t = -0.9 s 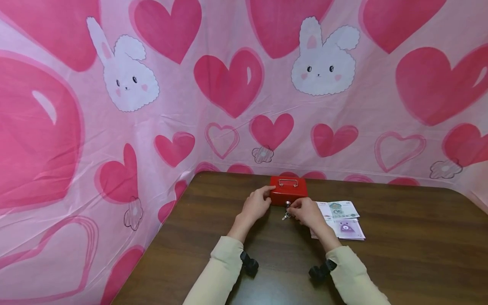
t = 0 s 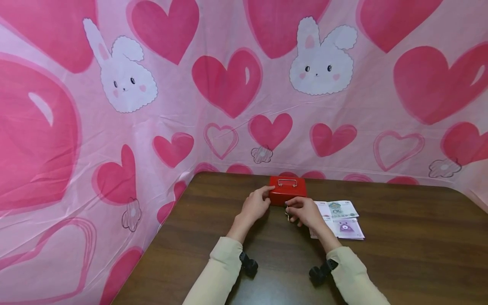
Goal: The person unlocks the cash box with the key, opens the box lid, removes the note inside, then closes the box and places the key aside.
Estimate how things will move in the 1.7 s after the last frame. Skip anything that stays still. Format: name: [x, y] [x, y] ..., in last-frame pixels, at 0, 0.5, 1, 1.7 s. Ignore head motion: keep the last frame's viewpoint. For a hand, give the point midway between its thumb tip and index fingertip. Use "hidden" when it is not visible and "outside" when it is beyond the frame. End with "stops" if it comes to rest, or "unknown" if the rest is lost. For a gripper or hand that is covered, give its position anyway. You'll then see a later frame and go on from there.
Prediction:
small silver keys on a ring: [287, 213] [286, 214] [282, 219] [284, 236]
right hand: [287, 209] [287, 211] [284, 218] [288, 240]

